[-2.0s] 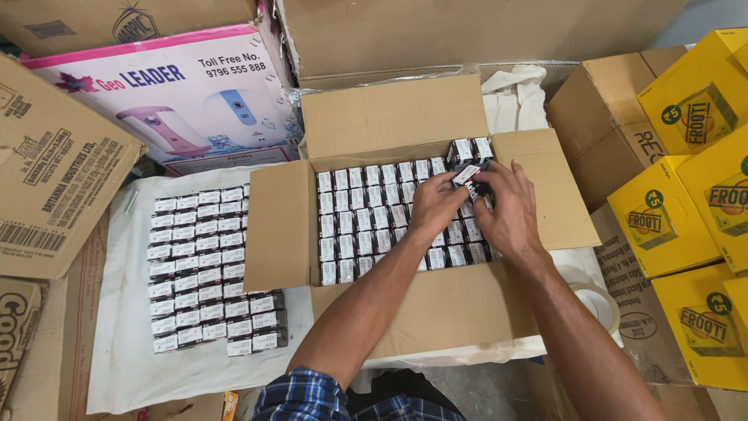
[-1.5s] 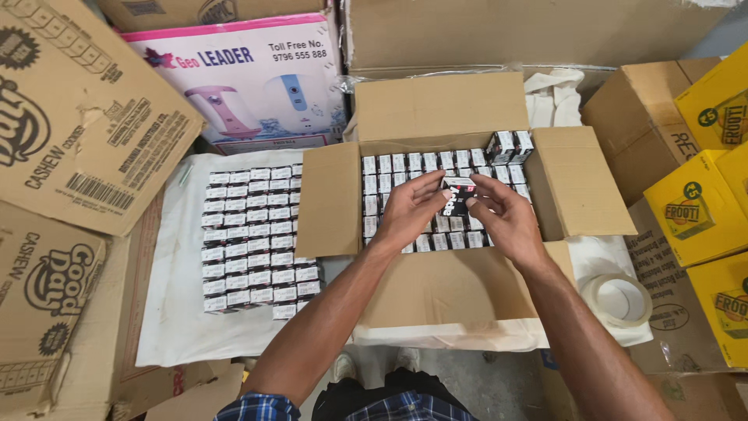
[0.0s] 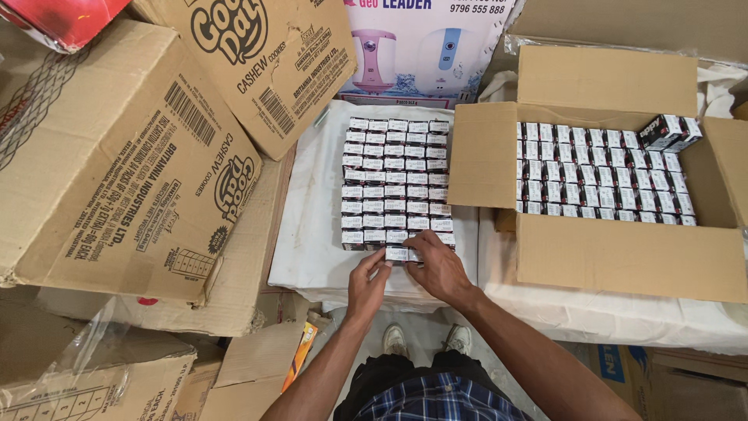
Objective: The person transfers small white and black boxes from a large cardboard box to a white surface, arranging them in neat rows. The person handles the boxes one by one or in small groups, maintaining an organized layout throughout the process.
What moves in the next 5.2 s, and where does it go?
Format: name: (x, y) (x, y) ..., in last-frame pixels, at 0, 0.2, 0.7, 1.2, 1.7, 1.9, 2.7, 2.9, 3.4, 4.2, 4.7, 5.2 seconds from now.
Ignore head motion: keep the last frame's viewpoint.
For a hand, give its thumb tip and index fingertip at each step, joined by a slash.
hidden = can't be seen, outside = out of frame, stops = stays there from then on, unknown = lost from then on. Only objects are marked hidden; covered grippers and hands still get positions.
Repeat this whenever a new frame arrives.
small white and black box: (663, 130) (663, 130) (663, 130) (663, 130) (663, 130) (663, 130) (659, 124) (651, 124) (649, 130) (557, 181) (439, 216) (371, 245)
left hand: (388, 267)/(385, 250) (393, 268)/(387, 251) (391, 264)/(389, 249) (443, 211)/(439, 175) (582, 194)/(580, 149) (625, 173)/(618, 140) (680, 134)/(655, 109) (667, 133)/(642, 112) (663, 137)/(639, 118) (556, 184)/(554, 149) (432, 222)/(427, 186) (358, 254)/(362, 232)
right hand: (411, 265)/(404, 245) (412, 266)/(405, 247) (415, 264)/(409, 242) (490, 210)/(490, 179) (620, 191)/(625, 159) (660, 178)/(667, 154) (688, 149)/(697, 117) (683, 153)/(691, 114) (682, 158)/(689, 123) (579, 194)/(583, 158) (454, 230)/(454, 199) (378, 257)/(378, 234)

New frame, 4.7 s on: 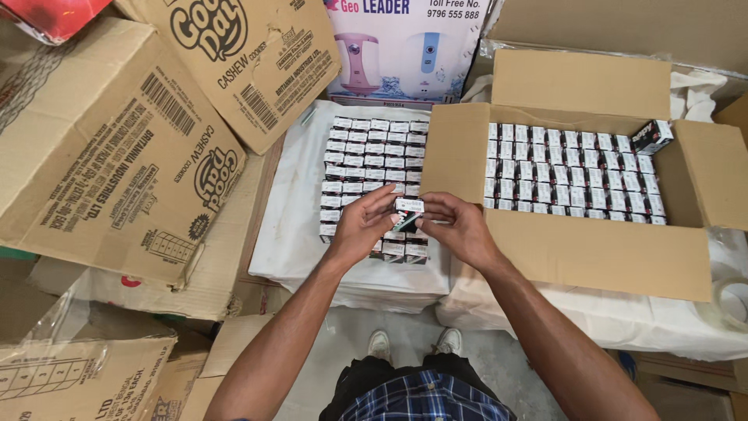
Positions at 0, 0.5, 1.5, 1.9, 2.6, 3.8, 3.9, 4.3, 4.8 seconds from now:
small white and black box: (408, 213) (345, 241) (350, 248) stops
small white and black box: (653, 136) (653, 136) (653, 136) (653, 136) (653, 136) (639, 134) (637, 134) (619, 149) (515, 164)
left hand: (398, 217)/(395, 183) (331, 248)/(336, 227) (338, 253)/(342, 243) (379, 197)/(389, 191) (576, 163)/(583, 158) (646, 144)/(628, 133) (645, 143)/(632, 129) (624, 142)/(616, 126) (515, 163)/(508, 142)
right hand: (419, 225)/(421, 196) (351, 252)/(352, 230) (363, 261)/(356, 238) (418, 218)/(421, 190) (650, 168)/(670, 154) (683, 134)/(679, 126) (661, 144)/(672, 128) (638, 155)/(648, 127) (526, 173)/(532, 144)

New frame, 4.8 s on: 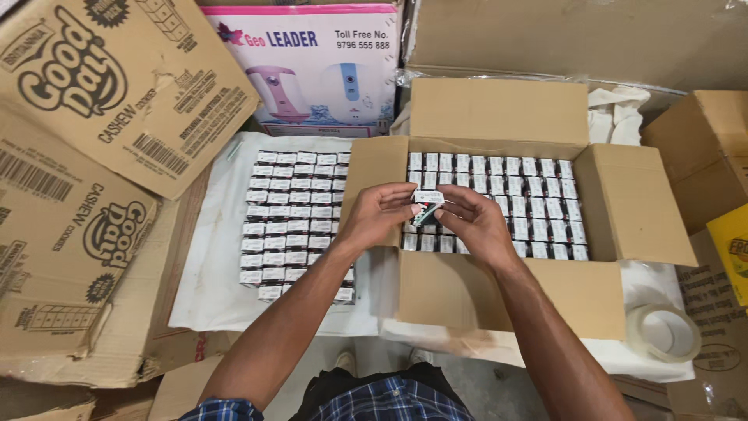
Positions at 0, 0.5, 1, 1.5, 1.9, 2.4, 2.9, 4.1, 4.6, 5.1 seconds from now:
small white and black box: (427, 205) (295, 257) (241, 287) (246, 294) stops
left hand: (419, 208)/(416, 183) (282, 263)/(284, 237) (232, 295)/(232, 271) (239, 305)/(239, 290) (240, 302)/(241, 292) (225, 291)/(220, 276) (269, 261)/(270, 248) (419, 134)/(409, 149) (436, 137)/(414, 151) (438, 127)/(413, 149)
right hand: (435, 216)/(439, 185) (300, 272)/(304, 241) (249, 301)/(248, 274) (256, 306)/(252, 286) (256, 308)/(251, 292) (251, 310)/(244, 290) (300, 279)/(291, 256) (443, 143)/(439, 153) (434, 135)/(422, 150) (435, 142)/(421, 152)

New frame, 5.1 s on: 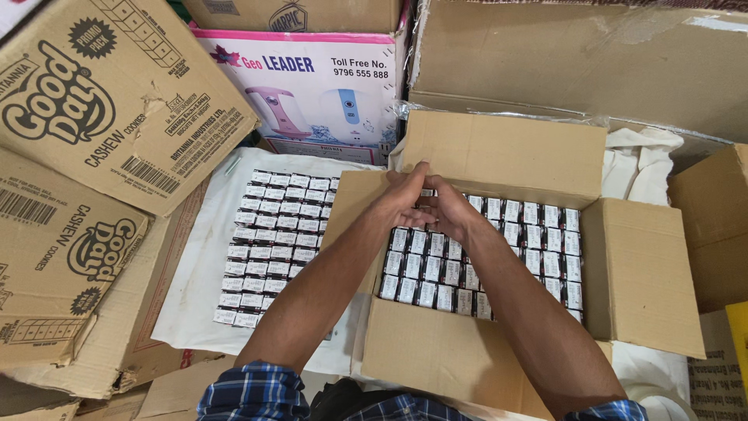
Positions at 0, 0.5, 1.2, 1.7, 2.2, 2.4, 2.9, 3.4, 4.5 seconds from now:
small white and black box: hidden hidden (421, 209) (420, 218) (348, 216) (308, 226) (269, 217) (257, 171) (259, 168)
left hand: (428, 162)/(406, 178) (422, 176)/(410, 185) (427, 219)/(420, 204) (428, 235)/(417, 196) (332, 218)/(346, 212) (292, 224)/(301, 225) (233, 216)/(256, 217) (217, 167)/(243, 171) (233, 188)/(240, 176)
right hand: (422, 179)/(410, 185) (431, 182)/(422, 182) (422, 219)/(425, 204) (427, 200)/(425, 209) (361, 205)/(357, 209) (309, 224)/(310, 206) (270, 226)/(275, 202) (261, 180)/(264, 157) (291, 196)/(289, 171)

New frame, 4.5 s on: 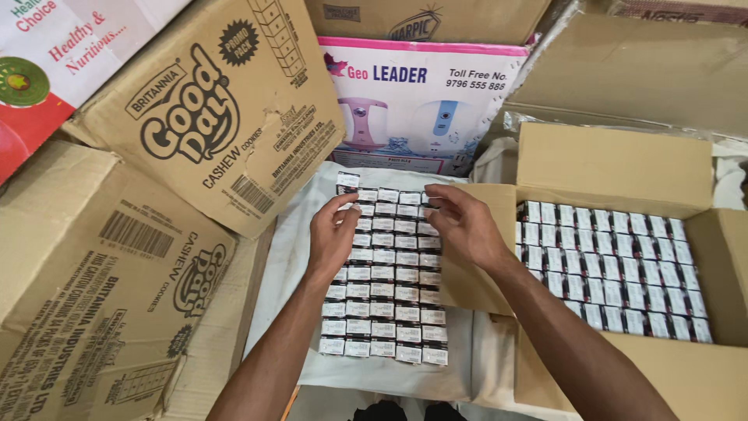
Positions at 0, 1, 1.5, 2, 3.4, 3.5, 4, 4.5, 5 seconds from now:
small white and black box: (555, 212) (555, 212) (555, 212) (563, 212) (558, 215) (558, 215) (559, 204) (500, 203) (394, 201)
left hand: (355, 208)/(358, 194) (571, 231)/(549, 200) (554, 225)/(522, 199) (540, 220)/(531, 204) (537, 219)/(525, 202) (544, 219)/(531, 200) (558, 210)/(544, 197) (499, 208)/(483, 196) (397, 227)/(379, 204)
right hand: (430, 216)/(424, 188) (561, 236)/(559, 210) (556, 235)/(550, 206) (570, 218)/(552, 210) (564, 228)/(558, 213) (563, 232)/(556, 214) (559, 229)/(560, 197) (501, 216)/(500, 178) (399, 209)/(406, 186)

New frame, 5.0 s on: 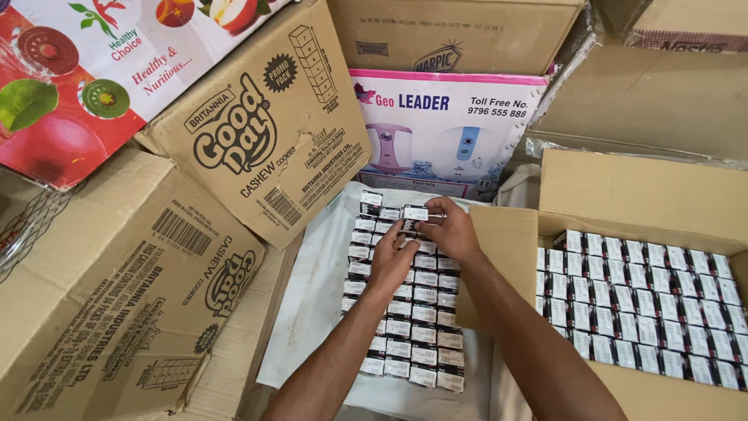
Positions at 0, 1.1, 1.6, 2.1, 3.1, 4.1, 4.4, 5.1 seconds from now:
small white and black box: (415, 218) (392, 207) stops
small white and black box: (572, 241) (572, 241) (572, 241) (571, 242) (569, 243) (586, 228) (564, 247) (440, 232)
left hand: (416, 242)/(400, 220) (367, 216)/(366, 190) (368, 217)/(363, 185) (464, 238)/(461, 197) (593, 262)/(575, 233) (622, 243)/(597, 232) (584, 262)/(564, 247) (438, 252)/(427, 234)
right hand: (420, 226)/(428, 205) (395, 214)/(402, 194) (409, 216)/(412, 190) (507, 238)/(510, 196) (606, 267)/(600, 230) (631, 252)/(637, 221) (598, 254)/(592, 227) (452, 251)/(448, 223)

